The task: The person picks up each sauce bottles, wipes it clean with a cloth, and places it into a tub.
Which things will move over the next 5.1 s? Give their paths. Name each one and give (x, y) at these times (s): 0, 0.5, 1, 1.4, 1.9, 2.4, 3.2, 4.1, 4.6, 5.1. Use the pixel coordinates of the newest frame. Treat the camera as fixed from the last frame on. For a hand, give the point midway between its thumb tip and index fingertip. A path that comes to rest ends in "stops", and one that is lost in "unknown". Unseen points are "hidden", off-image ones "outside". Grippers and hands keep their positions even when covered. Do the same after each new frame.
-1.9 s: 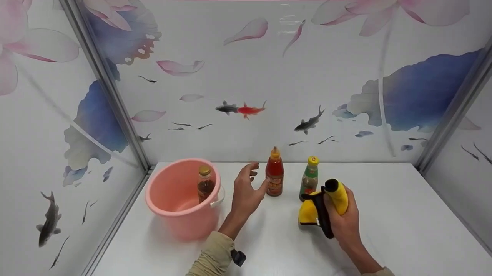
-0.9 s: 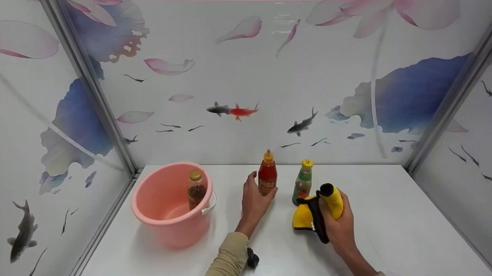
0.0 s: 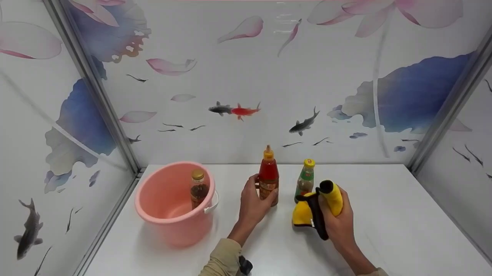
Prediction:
red sauce bottle with orange nozzle: (268, 178) (272, 194) (282, 202) (286, 206) (274, 195) (282, 205) (277, 199) (281, 210) (277, 202) (273, 200)
yellow and black cloth: (317, 209) (304, 202) (300, 195) (301, 195) (291, 201) (297, 198) (293, 201) (295, 200) (293, 201) (289, 204)
left hand: (273, 182) (276, 194) (286, 202) (290, 205) (278, 196) (284, 202) (278, 197) (284, 205) (279, 199) (274, 197)
right hand: (327, 190) (313, 186) (302, 182) (303, 182) (291, 190) (298, 186) (293, 189) (296, 188) (294, 189) (290, 193)

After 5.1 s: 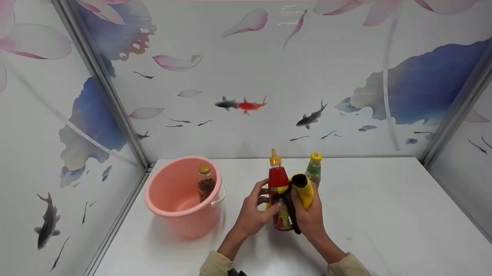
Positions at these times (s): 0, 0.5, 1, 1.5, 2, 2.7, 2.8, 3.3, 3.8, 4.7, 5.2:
red sauce bottle with orange nozzle: (279, 193) (286, 204) (284, 200) (277, 192) (286, 201) (283, 198) (281, 196) (282, 196) (285, 204) (279, 194) (285, 203)
left hand: (281, 191) (289, 200) (285, 195) (278, 189) (285, 197) (284, 193) (282, 192) (282, 193) (290, 201) (281, 192) (286, 198)

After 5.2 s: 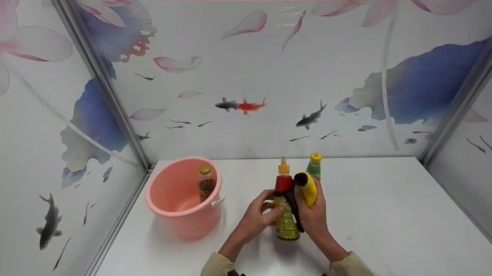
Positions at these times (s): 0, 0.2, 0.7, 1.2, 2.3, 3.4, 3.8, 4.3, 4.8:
red sauce bottle with orange nozzle: (285, 202) (285, 203) (279, 193) (282, 197) (279, 193) (285, 205) (281, 196) (281, 196) (286, 206)

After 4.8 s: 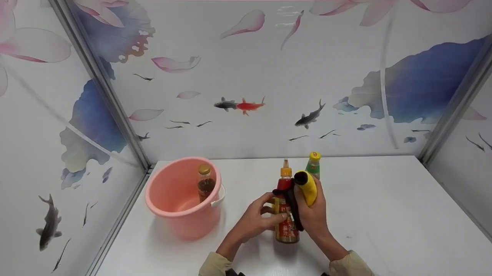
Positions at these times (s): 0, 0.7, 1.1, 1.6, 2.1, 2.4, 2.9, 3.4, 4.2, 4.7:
red sauce bottle with orange nozzle: (285, 205) (280, 192) (278, 192) (286, 202) (281, 193) (279, 194) (285, 203) (282, 195) (285, 204) (285, 204)
left hand: (288, 204) (279, 193) (279, 193) (286, 200) (280, 193) (280, 194) (288, 203) (282, 196) (288, 204) (287, 203)

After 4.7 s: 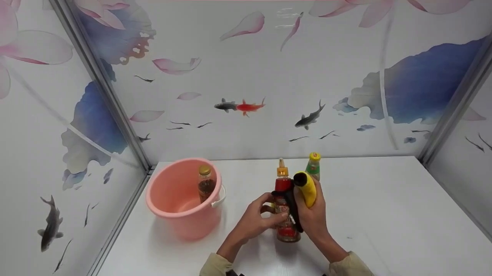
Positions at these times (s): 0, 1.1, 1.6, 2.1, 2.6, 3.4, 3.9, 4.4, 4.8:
red sauce bottle with orange nozzle: (285, 205) (286, 209) (282, 199) (282, 199) (286, 208) (279, 195) (285, 204) (286, 206) (279, 196)
left hand: (288, 204) (289, 205) (282, 195) (283, 196) (288, 203) (280, 193) (286, 199) (287, 201) (279, 194)

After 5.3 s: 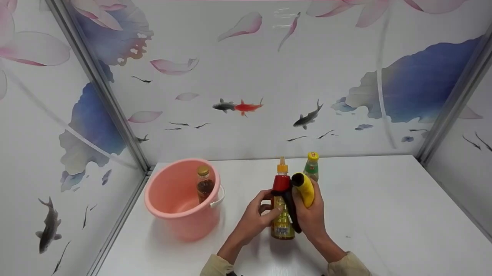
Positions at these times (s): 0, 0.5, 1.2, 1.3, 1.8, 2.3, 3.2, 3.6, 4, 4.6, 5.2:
red sauce bottle with orange nozzle: (282, 202) (286, 209) (282, 198) (284, 200) (286, 206) (271, 187) (185, 172) (185, 181) (188, 189) (184, 200) (184, 200)
left hand: (284, 198) (289, 204) (281, 195) (283, 197) (288, 203) (272, 184) (189, 174) (190, 183) (196, 185) (196, 184) (196, 176)
right hand: (298, 184) (301, 182) (299, 184) (300, 185) (302, 183) (308, 179) (314, 182) stops

